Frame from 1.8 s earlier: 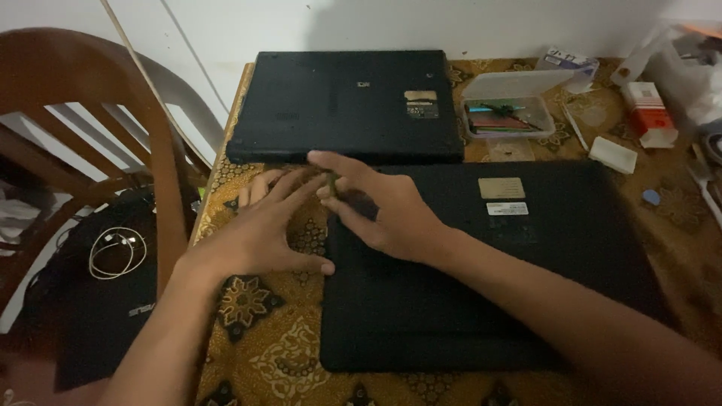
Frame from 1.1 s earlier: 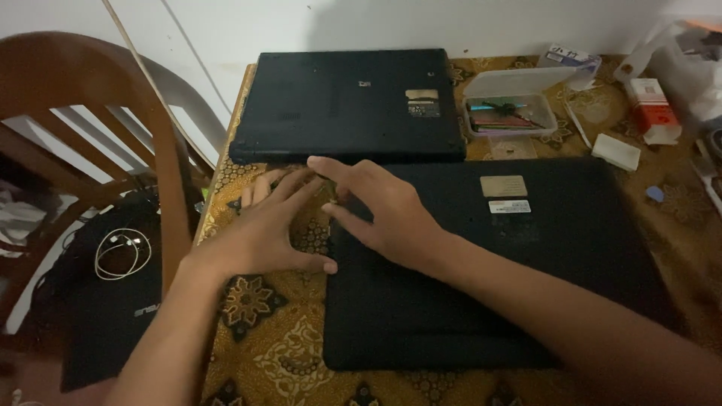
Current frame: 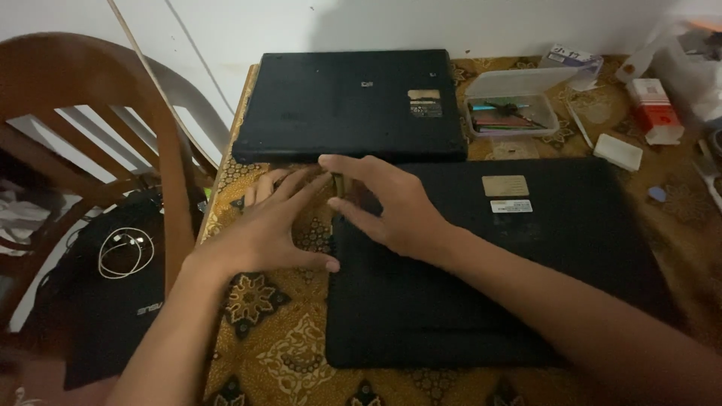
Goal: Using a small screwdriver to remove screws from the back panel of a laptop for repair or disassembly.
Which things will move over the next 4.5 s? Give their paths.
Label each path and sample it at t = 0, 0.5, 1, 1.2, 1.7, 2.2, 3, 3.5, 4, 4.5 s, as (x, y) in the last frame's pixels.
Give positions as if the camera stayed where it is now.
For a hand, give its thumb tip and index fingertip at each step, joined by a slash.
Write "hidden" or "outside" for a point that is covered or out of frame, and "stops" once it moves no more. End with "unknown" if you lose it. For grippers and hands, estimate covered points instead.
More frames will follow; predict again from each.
right hand: (334, 205)/(326, 160) (336, 212)/(320, 163) (342, 208)/(329, 152) (338, 209)/(327, 155) (340, 205)/(327, 151) (341, 205)/(329, 148) (337, 210)/(329, 152) (341, 206)/(330, 149) (336, 215)/(323, 152) (346, 201)/(330, 145)

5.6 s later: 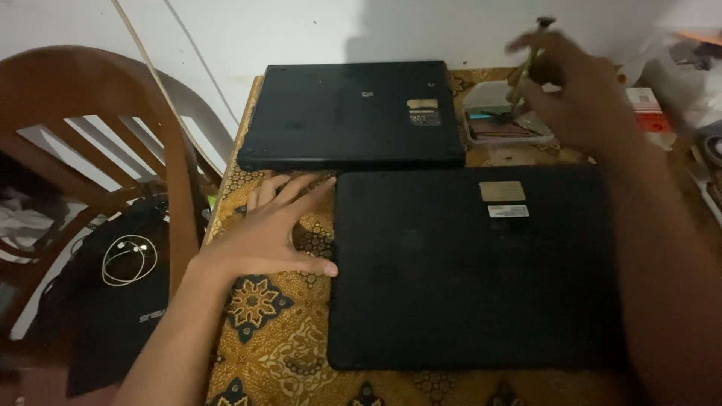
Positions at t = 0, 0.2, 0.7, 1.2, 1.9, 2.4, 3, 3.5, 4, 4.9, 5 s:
small green screwdriver: (528, 65) (528, 82) (520, 96) (560, 54) (388, 138) (380, 130) (341, 132) (343, 133) (338, 138) (340, 136) (345, 132)
left hand: (337, 272)/(334, 180) (339, 273)/(335, 178) (338, 272)/(335, 179) (338, 269)/(335, 179) (341, 258)/(334, 176) (348, 264)/(330, 181) (341, 260)/(333, 174) (348, 265)/(331, 181) (348, 267)/(331, 180) (345, 217)/(330, 182) (347, 205)/(333, 183)
right hand: (518, 85)/(515, 45) (524, 97)/(508, 89) (519, 136)/(505, 100) (552, 76)/(539, 66) (383, 155)/(372, 108) (373, 149)/(366, 102) (335, 148)/(323, 107) (334, 147)/(329, 100) (331, 152)/(322, 108) (336, 158)/(321, 113) (338, 144)/(330, 107)

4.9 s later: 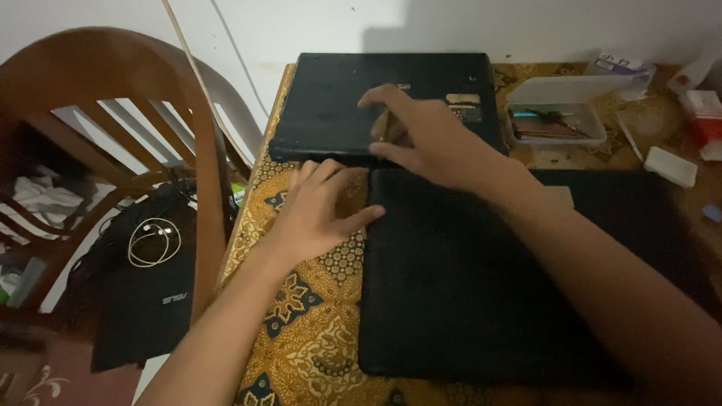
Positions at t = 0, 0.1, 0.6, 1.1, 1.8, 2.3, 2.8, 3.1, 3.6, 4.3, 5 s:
small green screwdriver: (381, 129) (386, 124) (385, 126) (386, 124) (383, 129) (389, 128) (394, 124) (398, 125) (402, 122) (566, 130) outside
left hand: (380, 214)/(364, 176) (383, 201)/(367, 177) (387, 192)/(356, 207) (385, 190)/(366, 196) (388, 192)/(365, 189) (389, 194)/(366, 192) (387, 196)/(363, 187) (382, 188)/(366, 170) (379, 174)/(374, 160) (401, 207)/(399, 181) (516, 136)/(516, 142)
right hand: (377, 151)/(363, 103) (378, 137)/(371, 97) (379, 138)/(374, 123) (381, 135)/(368, 112) (381, 139)/(367, 113) (375, 147)/(370, 110) (385, 139)/(381, 108) (387, 134)/(381, 106) (385, 133)/(385, 103) (544, 141)/(561, 101) (712, 151)/outside

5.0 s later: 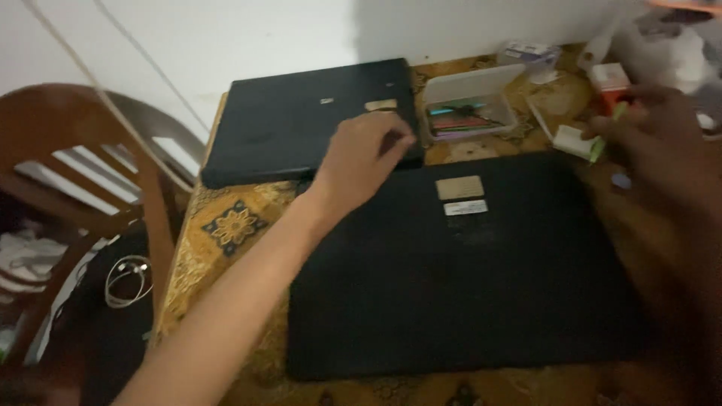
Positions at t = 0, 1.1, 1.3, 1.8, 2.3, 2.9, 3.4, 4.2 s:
small green screwdriver: (607, 131) (589, 111) (572, 115) (592, 115) (617, 152) (609, 163) (608, 160) (614, 153)
left hand: (407, 136)/(411, 142) (550, 164)/(539, 143) (557, 169)/(535, 149) (552, 175)/(537, 147) (545, 250)/(539, 185) (550, 249)/(545, 181) stops
right hand: (592, 126)/(631, 95) (580, 107)/(591, 113) (561, 133)/(587, 83) (574, 134)/(616, 77) (587, 173)/(610, 179) (582, 189)/(634, 131) (589, 187)/(621, 130) (589, 178)/(633, 121)

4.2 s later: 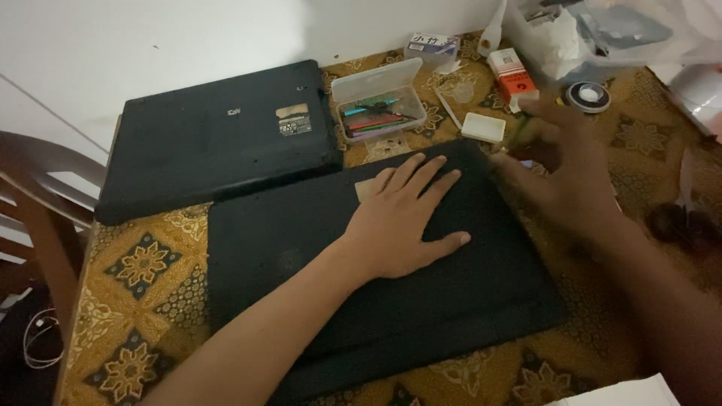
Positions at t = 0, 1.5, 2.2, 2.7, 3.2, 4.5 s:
left hand: (466, 236)/(458, 170) (454, 223)/(450, 165) stops

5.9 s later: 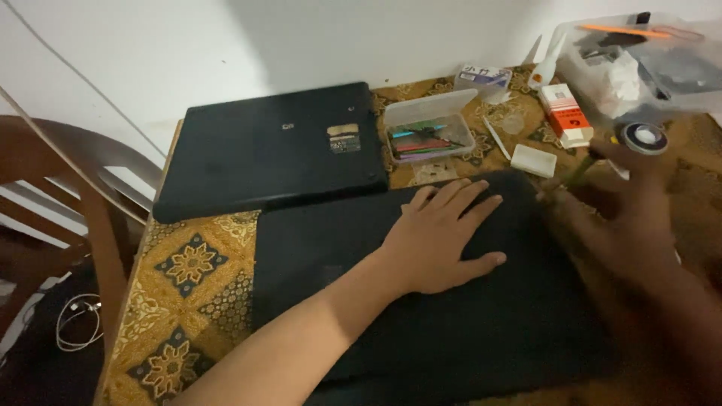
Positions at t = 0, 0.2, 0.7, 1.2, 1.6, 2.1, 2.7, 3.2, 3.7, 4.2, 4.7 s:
small green screwdriver: (573, 176) (574, 178) (570, 176) (581, 174) (588, 174) (573, 178) (630, 152) (628, 151) (628, 151) (681, 271) (668, 333)
left hand: (502, 257)/(501, 197) (501, 257)/(500, 196) (501, 258)/(500, 197) (504, 256)/(500, 197) (516, 228)/(510, 196) (501, 213)/(501, 207) (428, 189)/(453, 187) (463, 224)/(464, 225) (434, 165)/(431, 165) (428, 183)/(434, 169) (555, 380)/(578, 302)
right hand: (555, 200)/(596, 150) (556, 201)/(592, 150) (562, 205)/(591, 143) (569, 196)/(608, 143) (568, 193)/(631, 139) (556, 192)/(620, 146) (609, 155)/(683, 116) (604, 156)/(672, 118) (603, 157)/(674, 117) (658, 291)/outside (624, 345)/(721, 310)

